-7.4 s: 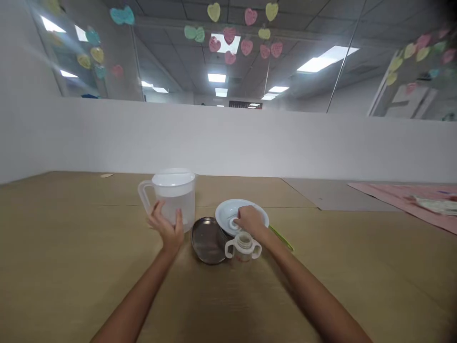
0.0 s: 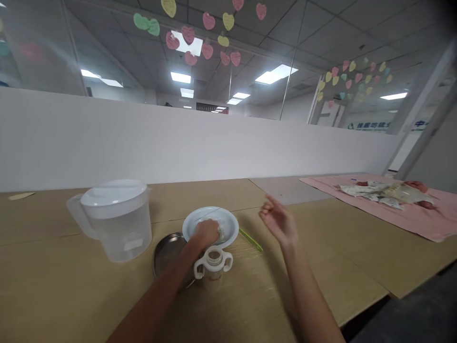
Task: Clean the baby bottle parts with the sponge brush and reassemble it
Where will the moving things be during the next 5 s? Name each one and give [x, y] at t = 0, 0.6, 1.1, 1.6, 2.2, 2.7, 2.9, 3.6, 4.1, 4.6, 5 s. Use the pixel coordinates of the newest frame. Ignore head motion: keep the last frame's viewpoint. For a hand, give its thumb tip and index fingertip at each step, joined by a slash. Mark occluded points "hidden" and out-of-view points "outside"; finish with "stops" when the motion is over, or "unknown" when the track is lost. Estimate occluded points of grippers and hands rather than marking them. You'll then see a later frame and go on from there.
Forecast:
yellow sponge brush with green handle: [246, 235] [257, 219] [234, 210] [232, 210] [228, 220] [231, 218] [230, 223] [232, 223] [233, 219] stops
weighted straw with disc top: hidden hidden [215, 204] [211, 204] [210, 201] [213, 201] [211, 201] [198, 202] [177, 260] [172, 266] [167, 271]
left hand: [216, 233]/[216, 234] [213, 220]/[214, 226] [219, 204]/[219, 208] [215, 207]/[215, 211] [209, 197]/[214, 199] [213, 196]/[220, 198] [210, 196]/[215, 196] [201, 203]/[199, 201] [178, 251]/[181, 247] [201, 229]/[200, 229] [212, 226]/[211, 226]
right hand: [274, 210]/[265, 207] [259, 230]/[258, 230] [240, 224]/[237, 220] [238, 226]/[235, 223] [237, 231]/[231, 226] [239, 230]/[233, 225] [239, 233]/[233, 230] [243, 231]/[239, 230] stops

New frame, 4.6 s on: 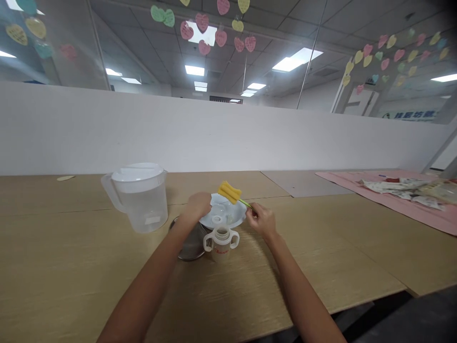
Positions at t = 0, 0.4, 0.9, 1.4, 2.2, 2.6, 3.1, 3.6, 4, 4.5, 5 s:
yellow sponge brush with green handle: [240, 199] [238, 201] [237, 203] [238, 203] [231, 206] [243, 196] [240, 198] [240, 200] [243, 198] [245, 201] [239, 202]
clear bottle cap: hidden [216, 208] [212, 195] [219, 196] [210, 198] [190, 196] [186, 222] stops
clear silicone nipple: hidden hidden hidden hidden hidden hidden hidden hidden [225, 213] [216, 198] [214, 197]
left hand: [209, 210]/[208, 210] [220, 209]/[219, 209] [218, 201]/[223, 182] [229, 208]/[230, 192] [222, 210]/[226, 192] [200, 206]/[199, 192] [187, 225]/[193, 215] unknown
right hand: [250, 210]/[248, 211] [248, 211]/[247, 212] [243, 212]/[245, 214] [242, 210]/[245, 216] [235, 214]/[238, 220] [247, 205]/[248, 213] [244, 206]/[248, 213] [244, 207]/[248, 215] [247, 206]/[250, 214] [247, 208]/[250, 214] [244, 209]/[246, 211]

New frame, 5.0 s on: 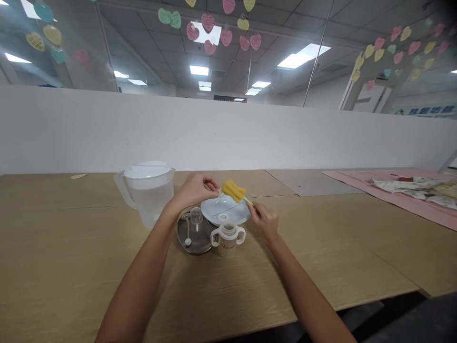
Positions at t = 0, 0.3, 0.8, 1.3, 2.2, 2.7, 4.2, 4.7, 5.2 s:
clear silicone nipple: [220, 193] [223, 190] [194, 208] [198, 230] [199, 234] [199, 234] [199, 234] [199, 234] hidden
white screw collar ring: [224, 217] [224, 217] [224, 217] [224, 217] [223, 217] [225, 215] [196, 219] [197, 223] [198, 231]
left hand: [216, 195]/[219, 191] [221, 192]/[221, 188] [194, 201]/[196, 201] [201, 226]/[199, 222] [229, 221]/[222, 218] [227, 221]/[229, 223] [203, 214]/[195, 213] [203, 224]/[196, 220] [210, 225]/[202, 221]

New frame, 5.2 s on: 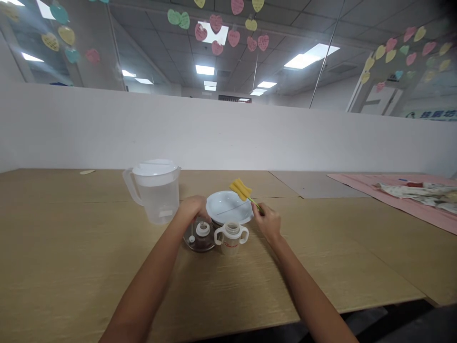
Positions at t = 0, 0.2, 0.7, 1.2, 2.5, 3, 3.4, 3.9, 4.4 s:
yellow sponge brush with green handle: [250, 197] [251, 199] [270, 190] [254, 194] [266, 211] [263, 210] stops
baby bottle with white handles: [231, 238] [231, 238] [241, 227] [221, 184] [247, 229] [236, 236] stops
weighted straw with disc top: [192, 230] [192, 230] [192, 230] [192, 230] [192, 230] [192, 230] [192, 217] [193, 206] [213, 179]
thin wire straw brush: [236, 208] [236, 208] [236, 208] [236, 208] [236, 208] [236, 208] [236, 205] [233, 200] [224, 186]
left hand: [214, 223]/[206, 219] [230, 219]/[222, 216] [240, 235]/[249, 217] [229, 194]/[228, 177] [257, 241]/[261, 211] [207, 206]/[205, 206] unknown
right hand: [254, 205]/[257, 213] [254, 205]/[257, 213] [267, 204]/[264, 198] [262, 206]/[256, 201] [275, 218]/[273, 219] [257, 199]/[258, 198] [247, 200]/[249, 198] [241, 187]/[239, 183] [227, 187]/[228, 197]

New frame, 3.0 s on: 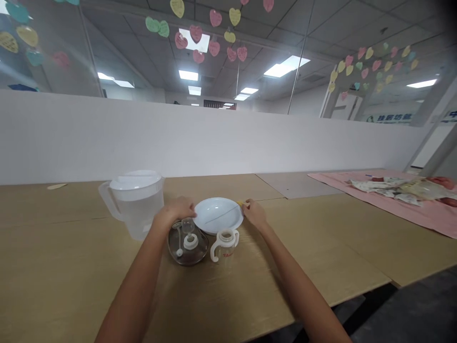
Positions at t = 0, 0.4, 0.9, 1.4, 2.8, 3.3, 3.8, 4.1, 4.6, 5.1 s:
weighted straw with disc top: [179, 240] [179, 229] [179, 219] [199, 192] [213, 200] [217, 189] [220, 191] [231, 194] [218, 196] [213, 196]
thin wire straw brush: [225, 213] [224, 214] [220, 211] [211, 198] [217, 194] [222, 184] [232, 180] [246, 183] [275, 183] [228, 206]
right hand: [245, 205]/[246, 204] [236, 206]/[238, 204] [228, 195]/[227, 190] [215, 195]/[216, 206] [229, 168]/[226, 189] [233, 169]/[224, 183] [253, 163]/[242, 171] [287, 157]/[275, 167] [314, 171]/[299, 175] [231, 196]/[233, 190]

